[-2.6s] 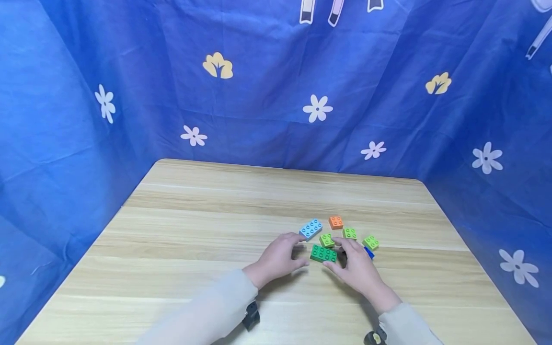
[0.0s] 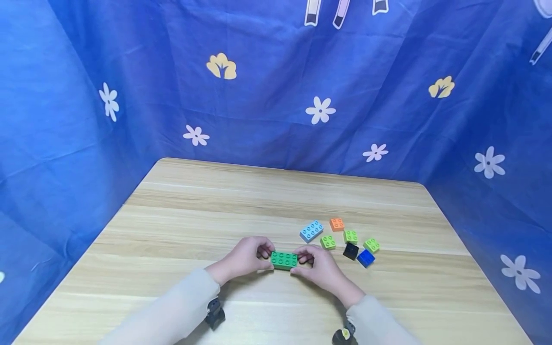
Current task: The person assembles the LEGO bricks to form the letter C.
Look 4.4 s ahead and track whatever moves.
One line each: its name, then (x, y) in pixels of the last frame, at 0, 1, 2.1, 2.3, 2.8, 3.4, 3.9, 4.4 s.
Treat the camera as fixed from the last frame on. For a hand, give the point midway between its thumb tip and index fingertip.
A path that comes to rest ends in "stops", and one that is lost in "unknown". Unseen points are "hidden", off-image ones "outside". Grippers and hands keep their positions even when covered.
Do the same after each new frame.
dark blue square brick: (366, 258) (366, 258) (366, 258) (366, 258) (366, 258) (367, 258) (364, 256) (331, 253)
right hand: (277, 264) (274, 263) (335, 250) (346, 251) (356, 258) (356, 262) (353, 262) (321, 259)

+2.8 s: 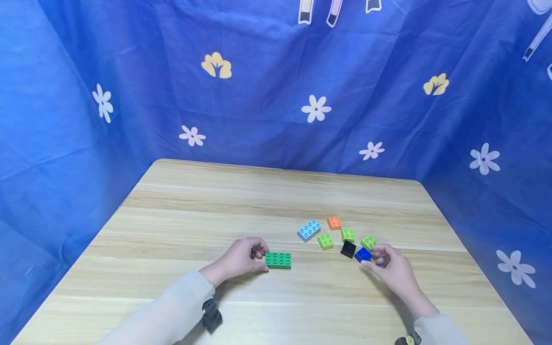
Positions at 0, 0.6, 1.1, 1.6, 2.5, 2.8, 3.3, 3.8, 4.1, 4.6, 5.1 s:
dark blue square brick: (363, 256) (364, 256) (361, 254) (329, 251) (276, 250) (268, 253) stops
right hand: (353, 256) (354, 260) (350, 260) (319, 257) (265, 254) (256, 255) (253, 257) stops

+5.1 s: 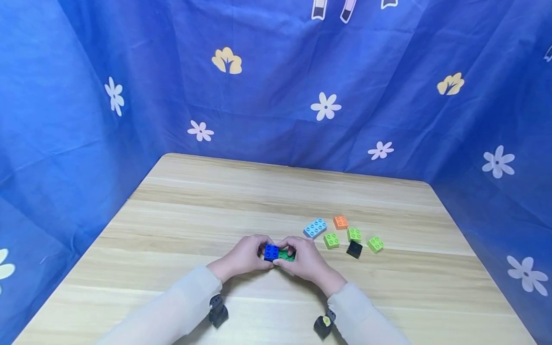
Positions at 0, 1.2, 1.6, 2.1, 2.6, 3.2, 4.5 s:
black square brick: (354, 249) (354, 249) (354, 249) (354, 249) (354, 248) (351, 249) (299, 252)
right hand: (260, 256) (276, 247) (308, 243) (338, 245) (341, 249) (337, 252) (285, 254)

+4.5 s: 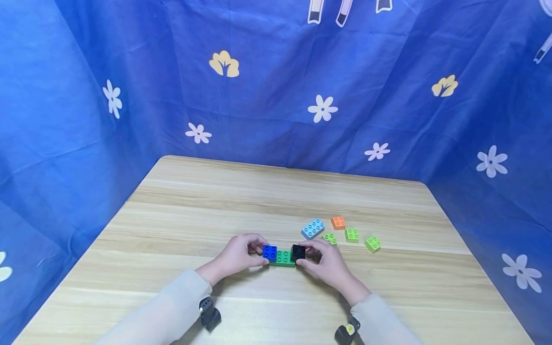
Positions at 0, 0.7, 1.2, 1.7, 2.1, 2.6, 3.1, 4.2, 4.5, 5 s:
lime green square brick: (330, 239) (330, 239) (330, 239) (330, 239) (330, 239) (330, 239) (330, 234) (286, 242) (277, 245) (271, 247)
right hand: (283, 255) (281, 258) (284, 252) (307, 240) (314, 238) (315, 241) (315, 236) (271, 245) (262, 247) (256, 249)

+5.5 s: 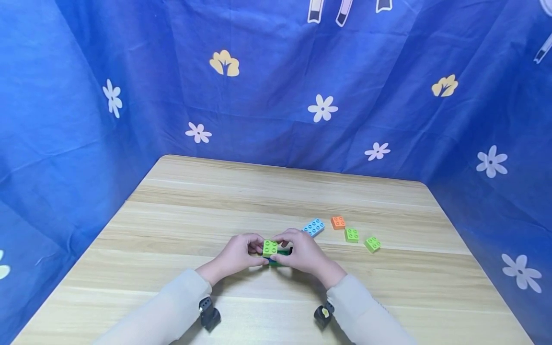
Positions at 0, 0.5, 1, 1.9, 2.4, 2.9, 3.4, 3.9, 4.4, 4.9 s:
lime green square brick: (373, 243) (373, 243) (373, 243) (373, 243) (373, 243) (373, 243) (374, 243) (375, 239) (358, 233) (327, 235)
right hand: (256, 251) (257, 252) (257, 252) (290, 241) (324, 237) (349, 237) (360, 241) (360, 241) (343, 236) (312, 238)

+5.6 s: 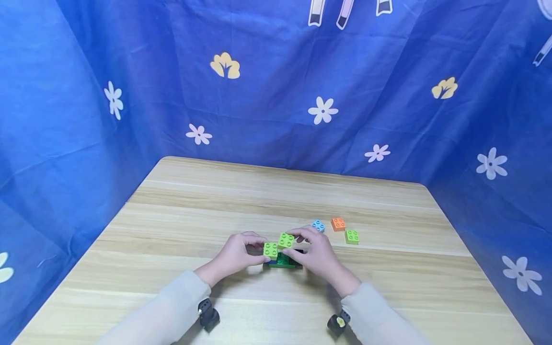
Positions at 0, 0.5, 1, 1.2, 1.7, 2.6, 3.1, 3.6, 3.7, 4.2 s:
lime green square brick: (286, 241) (272, 245) (270, 246) (271, 246) (272, 246) (272, 246) (272, 246) (273, 246) (273, 247) hidden
right hand: (270, 244) (256, 248) (255, 248) (256, 248) (256, 249) (277, 240) (312, 235) (330, 234) (332, 234) (339, 237)

